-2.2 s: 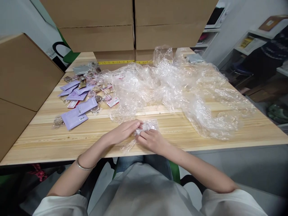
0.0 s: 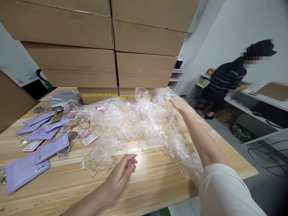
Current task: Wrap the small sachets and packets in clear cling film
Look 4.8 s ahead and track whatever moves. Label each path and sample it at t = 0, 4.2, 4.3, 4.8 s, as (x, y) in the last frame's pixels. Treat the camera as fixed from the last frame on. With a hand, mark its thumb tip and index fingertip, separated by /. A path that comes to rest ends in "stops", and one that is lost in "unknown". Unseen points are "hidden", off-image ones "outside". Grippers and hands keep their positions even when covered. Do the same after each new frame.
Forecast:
crumpled heap of cling film: (142, 121) (128, 114) stops
left hand: (131, 165)/(137, 157) (132, 132)/(134, 108) (127, 128)/(124, 111) (126, 125)/(122, 117)
right hand: (169, 99)/(170, 99) (133, 115)/(128, 111) (141, 105)/(138, 104) (153, 105)/(155, 103)

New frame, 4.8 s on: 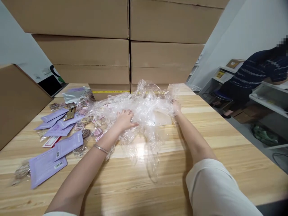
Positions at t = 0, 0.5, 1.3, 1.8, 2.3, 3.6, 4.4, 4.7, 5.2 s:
crumpled heap of cling film: (140, 112) (133, 114) (133, 112) (135, 110) (130, 109) (132, 111) (132, 108) stops
clear cling film sheet: hidden hidden hidden hidden hidden (51, 141) (105, 194) (114, 190) (111, 201)
left hand: (139, 124)/(133, 116) (138, 123)/(135, 114) (137, 121)/(132, 107) (136, 119)/(131, 109) (132, 119)/(132, 111) (61, 105)/(67, 112) (77, 176)/(74, 184) unknown
right hand: (167, 103)/(169, 101) (131, 110)/(130, 105) (167, 97)/(171, 93) (161, 98)/(159, 100) (125, 103)/(126, 100) (134, 148)/(135, 141) (132, 182)/(135, 170) (161, 161)/(161, 171) (153, 163)/(155, 176)

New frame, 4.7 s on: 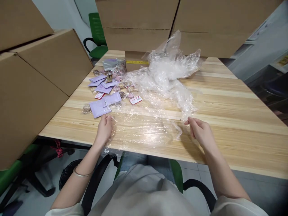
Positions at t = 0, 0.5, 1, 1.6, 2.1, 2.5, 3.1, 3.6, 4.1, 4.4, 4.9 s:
clear cling film sheet: (144, 131) (143, 134) (148, 138) (148, 140) (149, 138) (150, 136) (154, 136) (150, 137) (151, 124) (150, 127) (149, 126)
pair of purple sachets: (104, 105) (104, 105) (106, 101) (100, 109) (98, 103) (155, 129) stops
right hand: (188, 116)/(185, 126) (179, 119)/(178, 130) (177, 123)/(180, 132) (176, 124)/(179, 132) (176, 123)/(179, 133) (178, 122)/(180, 131) (200, 142)/(187, 138) (179, 145)/(173, 139) (180, 121)/(181, 131) (177, 124)/(182, 134) (161, 121)/(161, 108)

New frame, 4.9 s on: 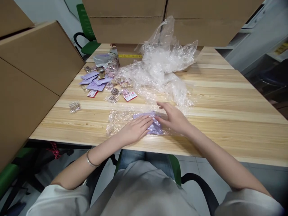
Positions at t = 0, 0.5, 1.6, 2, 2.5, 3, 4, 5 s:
clear cling film sheet: (144, 123) (144, 122) (145, 123) (145, 124) (146, 126) (147, 126) (142, 125) (142, 129)
pair of purple sachets: (148, 124) (149, 123) (146, 122) (148, 124) (147, 126) (147, 129) (142, 127) (142, 128)
left hand: (149, 131)/(152, 123) (151, 131)/(152, 120) (146, 131)/(151, 128) (141, 129)/(150, 123) (155, 148)/(153, 127) (147, 130)/(144, 123) (139, 140)/(148, 128) (139, 140)/(146, 129)
right hand: (156, 116)/(155, 104) (150, 113)/(147, 113) (151, 128)/(146, 121) (166, 142)/(154, 123) (169, 137)/(160, 134) (150, 128)/(146, 120) (142, 116)/(147, 110) (148, 144)/(138, 130)

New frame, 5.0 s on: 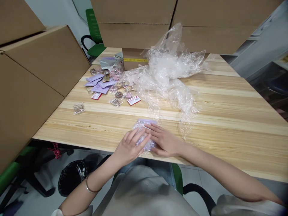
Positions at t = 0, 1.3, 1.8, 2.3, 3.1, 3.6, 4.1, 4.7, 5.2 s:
crumpled heap of cling film: (167, 70) (167, 70) (167, 71) (167, 73) (167, 79) (166, 76) (169, 80) (166, 74) (166, 74)
clear cling film sheet: (145, 134) (214, 63) stops
pair of purple sachets: (145, 134) (214, 63) stops
clear cling film sheet: hidden hidden hidden hidden (157, 107) (138, 106) (134, 128) (132, 141) (138, 141)
left hand: (142, 146)/(150, 136) (161, 112)/(163, 113) (162, 114)/(164, 113) (156, 103)/(157, 102) (150, 96)/(147, 98) (124, 94)/(122, 94) (103, 106)/(101, 105) (103, 114)/(100, 118) (86, 105)/(74, 105)
right hand: (151, 151)/(141, 135) (206, 74)/(207, 73) (198, 62)/(197, 63) unknown

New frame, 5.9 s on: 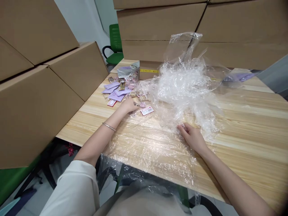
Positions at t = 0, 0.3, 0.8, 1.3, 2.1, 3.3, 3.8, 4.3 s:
clear cling film sheet: (151, 153) (152, 152) (152, 150) (151, 151) (152, 151) (147, 147) (153, 141) (156, 148)
clear packet with round brown item: (135, 103) hidden hidden hidden (157, 143) (156, 131) stops
small pink packet: (143, 104) (143, 104) hidden hidden (162, 144) (164, 133) stops
left hand: (139, 108)/(134, 100) (136, 107)/(136, 98) (145, 106)/(144, 101) (144, 106)/(141, 101) (163, 157)/(162, 135) (120, 108)/(115, 108) (114, 110)/(115, 108) (107, 131)/(110, 133)
right hand: (178, 126)/(185, 134) (178, 126)/(185, 134) (178, 126)/(185, 133) (179, 126)/(186, 133) (182, 122)/(186, 129) (186, 105)/(179, 110) (200, 117)/(197, 118) (216, 146)/(207, 149)

